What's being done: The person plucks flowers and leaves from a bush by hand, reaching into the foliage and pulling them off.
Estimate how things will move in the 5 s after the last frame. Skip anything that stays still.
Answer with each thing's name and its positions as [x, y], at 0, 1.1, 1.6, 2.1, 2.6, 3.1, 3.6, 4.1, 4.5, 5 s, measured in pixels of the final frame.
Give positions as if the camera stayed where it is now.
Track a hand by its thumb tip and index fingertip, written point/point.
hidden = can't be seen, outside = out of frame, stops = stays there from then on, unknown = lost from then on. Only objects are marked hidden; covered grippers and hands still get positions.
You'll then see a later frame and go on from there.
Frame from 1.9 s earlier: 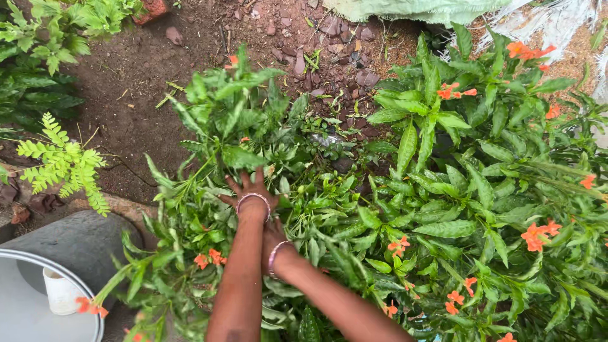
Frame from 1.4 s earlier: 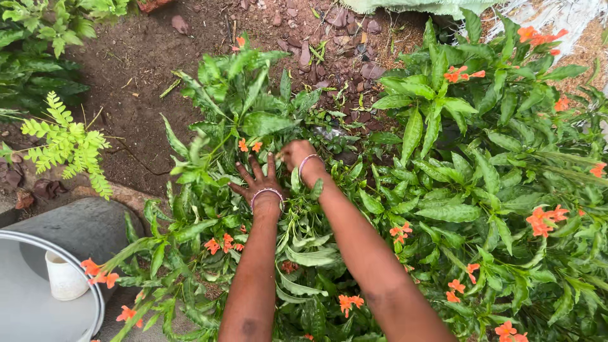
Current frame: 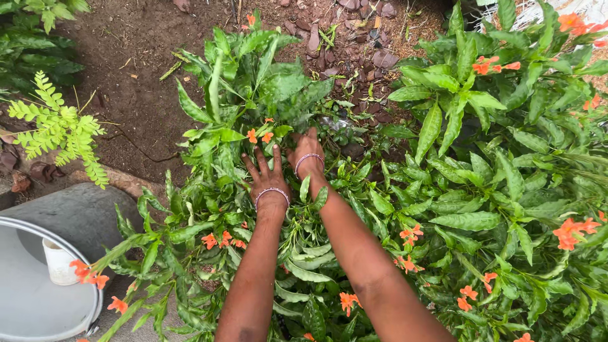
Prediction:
leafy bush with orange flowers: [242, 161] [232, 163] [237, 167] [250, 167] [248, 169] [249, 172] [273, 178] [277, 186] stops
left hand: [284, 188]/[273, 146] [288, 194]/[277, 149] [295, 196]/[275, 152] [298, 195]/[267, 158] [301, 191]/[262, 161] [277, 109]/[277, 89] [287, 135]/[237, 135] [297, 153]/[242, 118] [302, 162]/[258, 142] [303, 163]/[261, 147]
right hand: [289, 154]/[291, 138] [255, 143]/[234, 107] [239, 200]/[230, 185] [255, 206]/[232, 180] [282, 106]/[286, 78] [252, 159]/[256, 132] [299, 131]/[292, 130] [283, 126]/[253, 105] [293, 103]/[285, 95] [296, 84]/[297, 77]

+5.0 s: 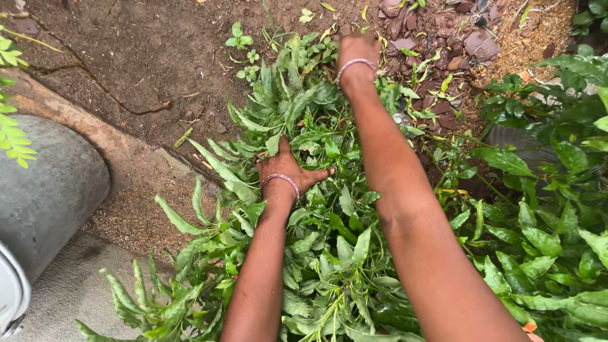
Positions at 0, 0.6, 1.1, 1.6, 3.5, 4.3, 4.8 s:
leafy bush with orange flowers: [295, 195] [295, 201] [292, 208] [299, 210] [285, 224] [289, 226] [273, 219]
left hand: [333, 173]/[278, 133] [330, 175]/[277, 134] [284, 139]/[272, 120] [275, 101]/[277, 92] unknown
right hand: [341, 58]/[344, 48] [322, 41]/[347, 29] [287, 148]/[278, 134] [281, 153]/[269, 136] [271, 157]/[266, 136] [257, 158]/[246, 135] [261, 162]/[251, 144]

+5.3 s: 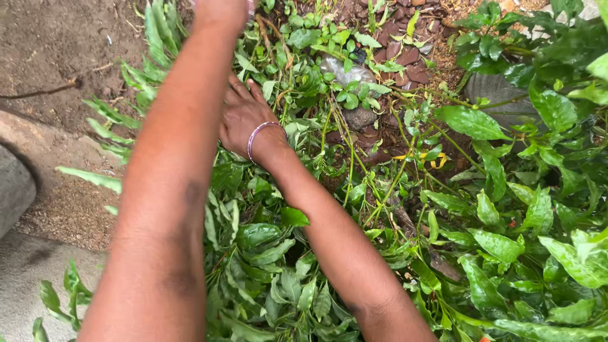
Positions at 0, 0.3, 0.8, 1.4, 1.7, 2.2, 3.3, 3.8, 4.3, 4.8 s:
leafy bush with orange flowers: [237, 199] [246, 200] [240, 199] [233, 187] [240, 178] [237, 169] [247, 181] [175, 161] [147, 319] [147, 319]
leafy bush with orange flowers: [541, 214] [541, 214] [541, 214] [541, 214] [541, 214] [541, 214] [541, 214] [541, 214] [600, 255] [585, 258]
left hand: [250, 36]/[245, 20] [286, 33]/[282, 26] [283, 50]/[275, 35] [294, 79]/[273, 36] [268, 72]/[278, 20] [273, 63]/[275, 41] outside outside outside outside
right hand: [213, 123]/[207, 94] [205, 121]/[191, 90] [206, 124]/[194, 86] [241, 96]/[243, 83] [286, 93]/[307, 67] [293, 101]/[329, 69] [297, 99]/[314, 80] [381, 41]/[398, 10] outside outside

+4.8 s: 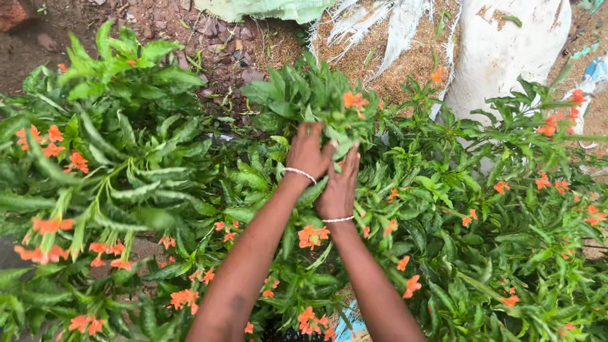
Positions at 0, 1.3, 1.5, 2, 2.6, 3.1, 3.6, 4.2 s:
leafy bush with orange flowers: [323, 166] [293, 181] [292, 180] [289, 183] [288, 183] [284, 182] [287, 180] [293, 182]
left hand: [328, 143]/[321, 124] [291, 223]/[278, 199] [290, 224]/[276, 204] [285, 226]/[272, 211] [285, 225]/[272, 212] [284, 221]/[269, 201] stops
right hand: [318, 178]/[329, 150] [301, 152]/[296, 151] [303, 149]/[300, 142] [282, 150]/[283, 142] [276, 139]/[282, 135] [286, 138]/[286, 121] [293, 125]/[295, 117] [351, 42]/[350, 31]

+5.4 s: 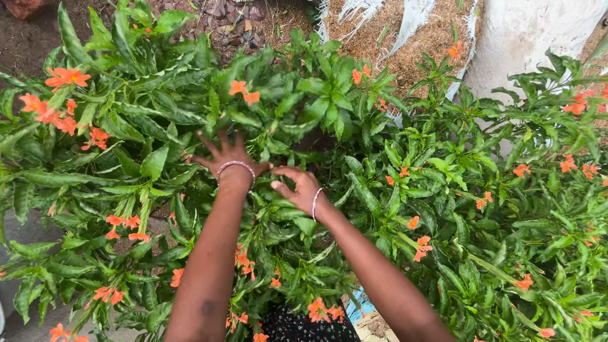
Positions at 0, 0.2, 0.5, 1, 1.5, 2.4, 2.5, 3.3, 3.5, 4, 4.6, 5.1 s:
leafy bush with orange flowers: [271, 171] [268, 177] [271, 178] [272, 178] [271, 173] [268, 173] [268, 173] [273, 175] [272, 174] [262, 185] [270, 177] [267, 170]
small-leaved green plant: [333, 81] [333, 81] [336, 77] [337, 78] [329, 69] [330, 72] [326, 75] [328, 85] [325, 85] [323, 62] [323, 62] [312, 53]
left hand: [271, 168]/[238, 130] [260, 171]/[227, 136] [259, 173]/[226, 139] [260, 173]/[226, 139] [261, 173]/[226, 138] [261, 173]/[226, 139] [261, 173]/[226, 139] [263, 175]/[229, 142] [262, 175]/[231, 135] [272, 129]/[260, 110] [263, 151]/[229, 105] [269, 152]/[233, 106]
right hand: [276, 187]/[274, 172] [290, 160]/[289, 152] [333, 111]/[325, 99] [361, 112]/[358, 104] [326, 84]/[332, 78] [339, 92]/[354, 93] [337, 100]/[343, 100] [350, 47]/[354, 32] [321, 109]/[344, 89] [216, 173]/[232, 147] [275, 147]/[277, 135] [305, 69]/[313, 61]

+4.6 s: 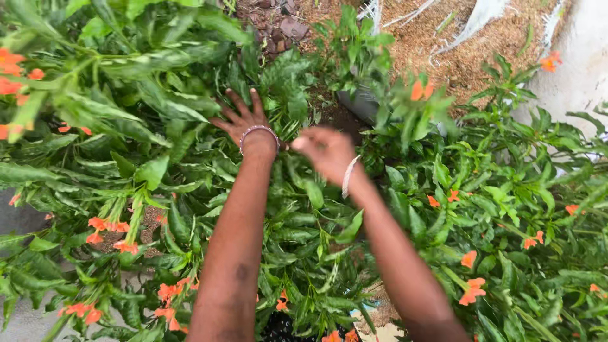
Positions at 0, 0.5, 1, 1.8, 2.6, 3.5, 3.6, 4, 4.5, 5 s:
small-leaved green plant: [361, 52] [351, 35] [346, 42] [352, 63] [363, 55] [356, 71] [356, 71] [370, 76] [361, 85] [361, 83]
left hand: [280, 144]/[249, 86] [288, 148]/[253, 88] [289, 149]/[251, 90] [288, 156]/[254, 97] [289, 152]/[256, 95] [291, 154]/[256, 97] [290, 154]/[256, 98] [290, 155]/[258, 99] stops
right hand: [299, 146]/[301, 131] [339, 52]/[350, 44] [343, 52]/[347, 48] [372, 32]/[368, 33] [356, 78]/[367, 76] unknown

